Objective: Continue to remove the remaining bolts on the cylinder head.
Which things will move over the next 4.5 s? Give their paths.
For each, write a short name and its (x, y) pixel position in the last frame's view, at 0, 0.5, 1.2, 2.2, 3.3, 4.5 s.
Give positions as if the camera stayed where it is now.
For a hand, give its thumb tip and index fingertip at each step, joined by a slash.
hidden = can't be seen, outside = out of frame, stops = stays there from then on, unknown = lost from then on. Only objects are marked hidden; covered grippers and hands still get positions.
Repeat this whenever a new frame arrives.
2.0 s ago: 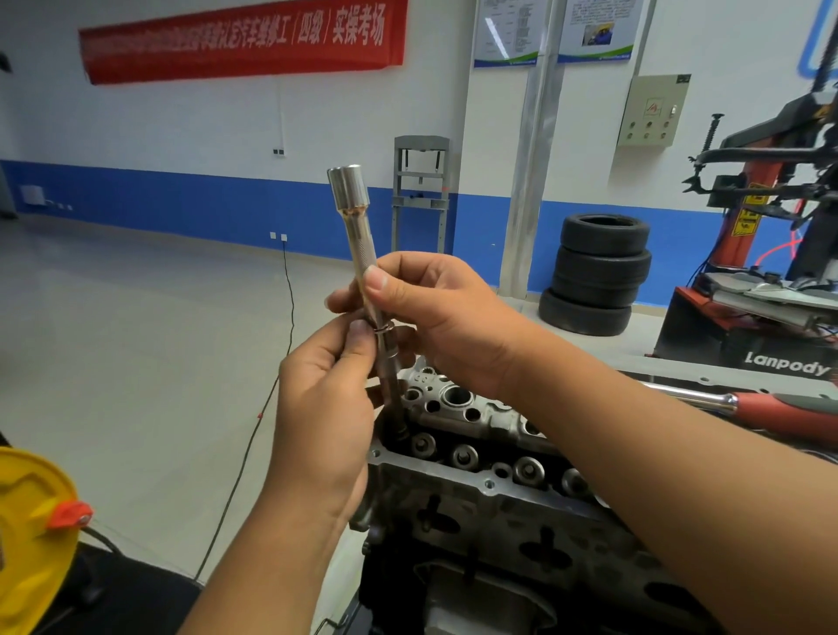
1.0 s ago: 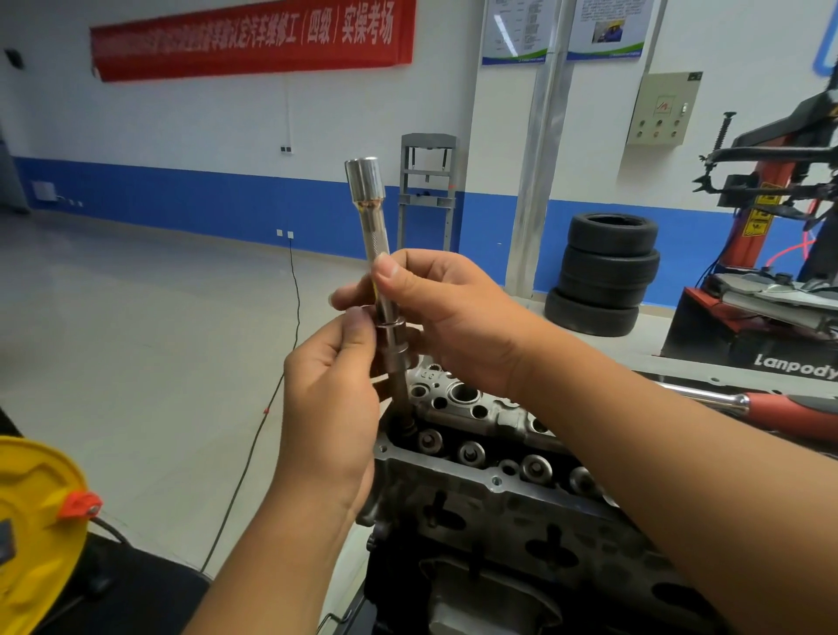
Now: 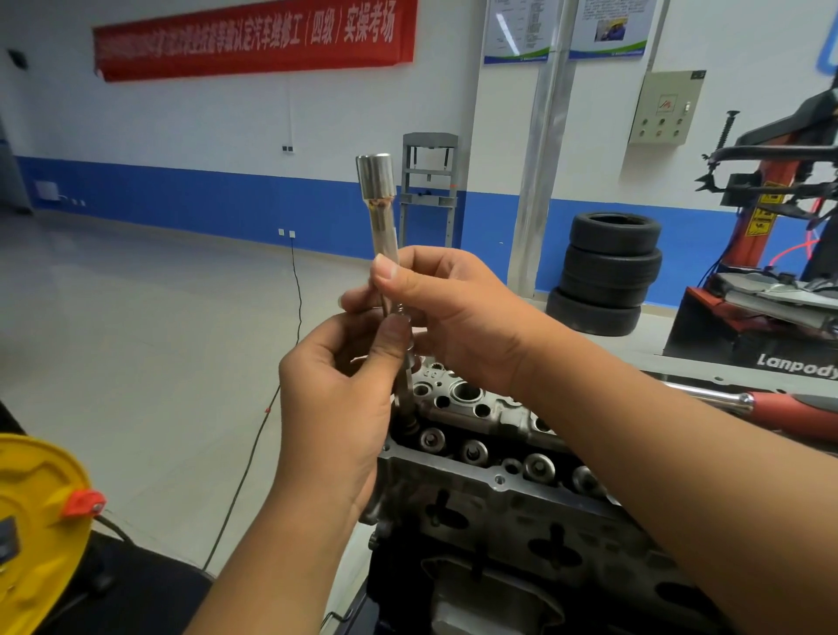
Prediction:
left hand: (401, 308)/(409, 305) (408, 312)/(410, 300) (381, 306)/(426, 306) (399, 312)/(410, 273) (408, 303)/(405, 280) (415, 311)/(400, 277)
right hand: (371, 273)/(374, 298) (374, 269)/(379, 291) (382, 261)/(358, 284) (394, 255)/(379, 269) (382, 268)/(387, 279) (387, 253)/(378, 283)

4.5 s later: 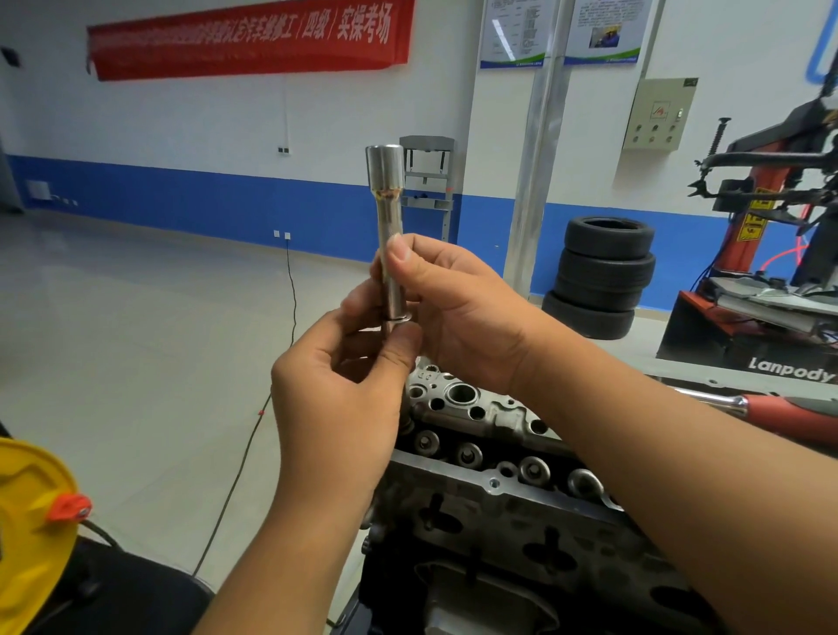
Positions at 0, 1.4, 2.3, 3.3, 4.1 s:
left hand: (410, 313)/(395, 278) (393, 325)/(413, 292) (425, 342)/(398, 304) (376, 316)/(401, 289) (406, 329)/(391, 316)

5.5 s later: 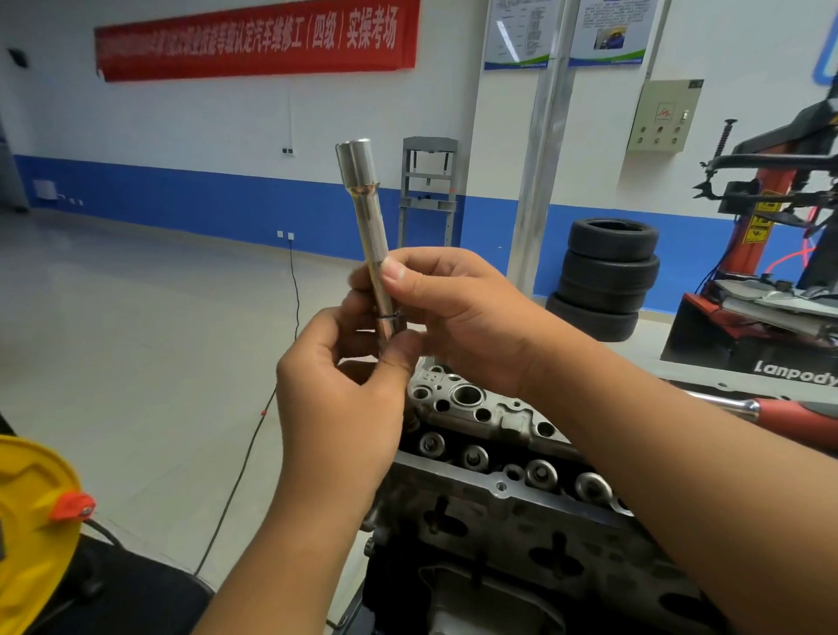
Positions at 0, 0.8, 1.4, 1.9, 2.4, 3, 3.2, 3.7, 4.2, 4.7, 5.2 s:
chrome extension bar with bit socket: (380, 275) (396, 274) (416, 270) (405, 272) (382, 275) (394, 275) (399, 275) (393, 274) (400, 274) (400, 273) (385, 276)
left hand: (411, 327)/(396, 305) (438, 329)/(403, 312) (419, 327)/(451, 315) (404, 328)/(434, 310) (419, 357)/(407, 333) (417, 357)/(417, 321) (411, 356)/(432, 328) (420, 365)/(426, 357) (421, 376)/(414, 365) (416, 373)/(435, 371) (418, 370)/(433, 374)
right hand: (380, 275)/(357, 293) (372, 274)/(380, 289) (374, 273)/(377, 300) (371, 295)/(394, 304) (372, 306)/(388, 313) (366, 317)/(379, 312) (374, 307)/(394, 312) (370, 304)/(373, 315) (374, 310)/(378, 313) (370, 318)/(388, 313) (378, 325)/(389, 315)

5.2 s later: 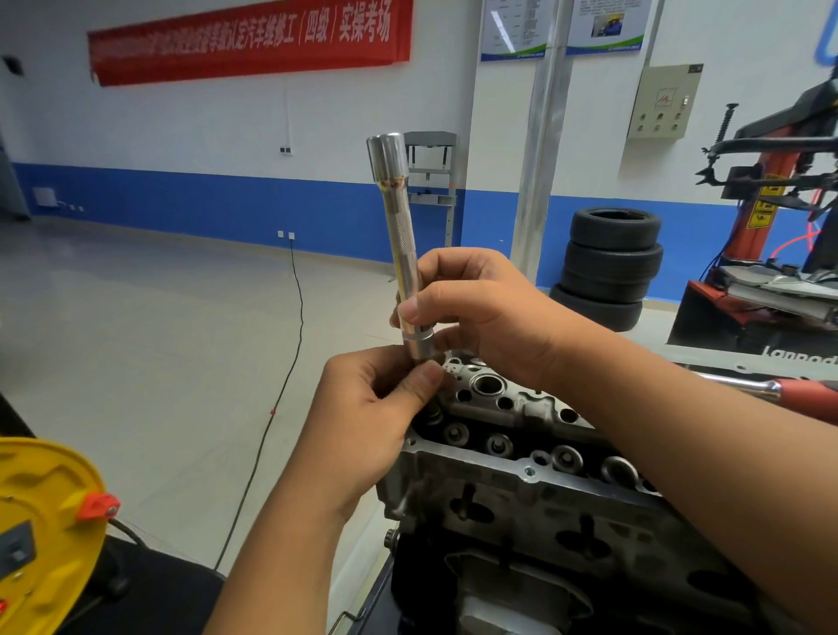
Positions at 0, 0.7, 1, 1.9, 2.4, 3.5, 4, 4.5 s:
chrome extension bar with bit socket: (407, 268) (422, 267) (431, 265) (422, 266) (423, 267) (430, 267) (433, 267) (425, 268)
left hand: (441, 360)/(456, 364) (451, 374)/(446, 354) (434, 367)/(454, 359) (436, 368)/(442, 356) (430, 371)/(440, 358) (420, 372)/(456, 367) (465, 375)/(441, 370) (441, 370)/(437, 365)
right hand: (402, 317)/(412, 307) (411, 320)/(398, 313) (406, 317)/(402, 315) (392, 280)/(407, 293) (407, 273)/(409, 291) (408, 265)/(427, 279) (404, 275)/(410, 290) (410, 261)/(401, 284)

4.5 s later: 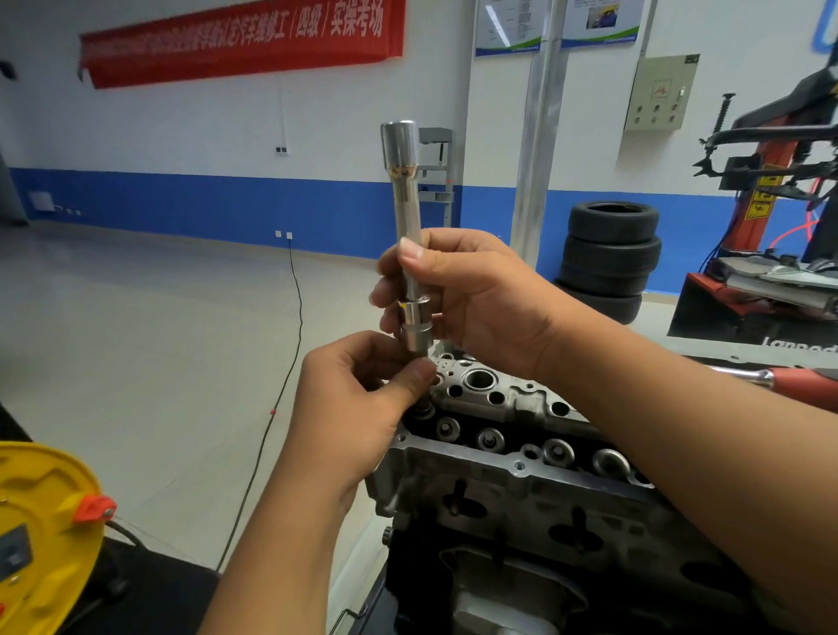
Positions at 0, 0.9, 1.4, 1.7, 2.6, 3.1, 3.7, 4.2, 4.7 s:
chrome extension bar with bit socket: (411, 262) (428, 260) (424, 261) (418, 261) (417, 260) (417, 261) (414, 261) stops
left hand: (431, 365)/(426, 360) (429, 357)/(447, 341) (439, 361)/(440, 343) (443, 366)/(432, 344) (434, 367)/(431, 344) (436, 356)/(448, 343) (427, 354)/(450, 346) (421, 367)/(441, 353) (437, 371)/(437, 355)
right hand: (395, 254)/(386, 278) (400, 266)/(411, 275) (398, 257)/(410, 273) (399, 256)/(387, 276) (400, 253)/(422, 270) (397, 251)/(403, 273) (396, 258)/(394, 279) stops

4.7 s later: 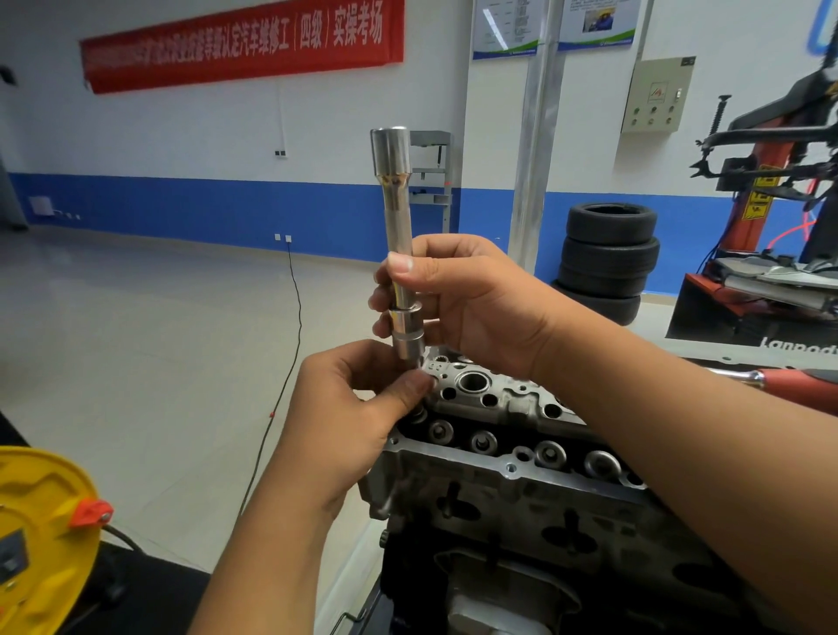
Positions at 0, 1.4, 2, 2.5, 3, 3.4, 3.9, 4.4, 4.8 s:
left hand: (430, 373)/(430, 358) (414, 365)/(415, 353) (436, 370)/(421, 346) (442, 364)/(423, 346) (429, 366)/(441, 355) (421, 365)/(431, 349) (422, 364)/(428, 342) (431, 356)/(439, 348) (422, 370)/(442, 359)
right hand: (385, 271)/(386, 287) (383, 284)/(380, 288) (383, 284)/(379, 290) (381, 287)/(377, 291) (385, 287)/(381, 291) (381, 285)/(379, 291) (384, 283)/(379, 291) (384, 273)/(379, 293) (387, 275)/(378, 295)

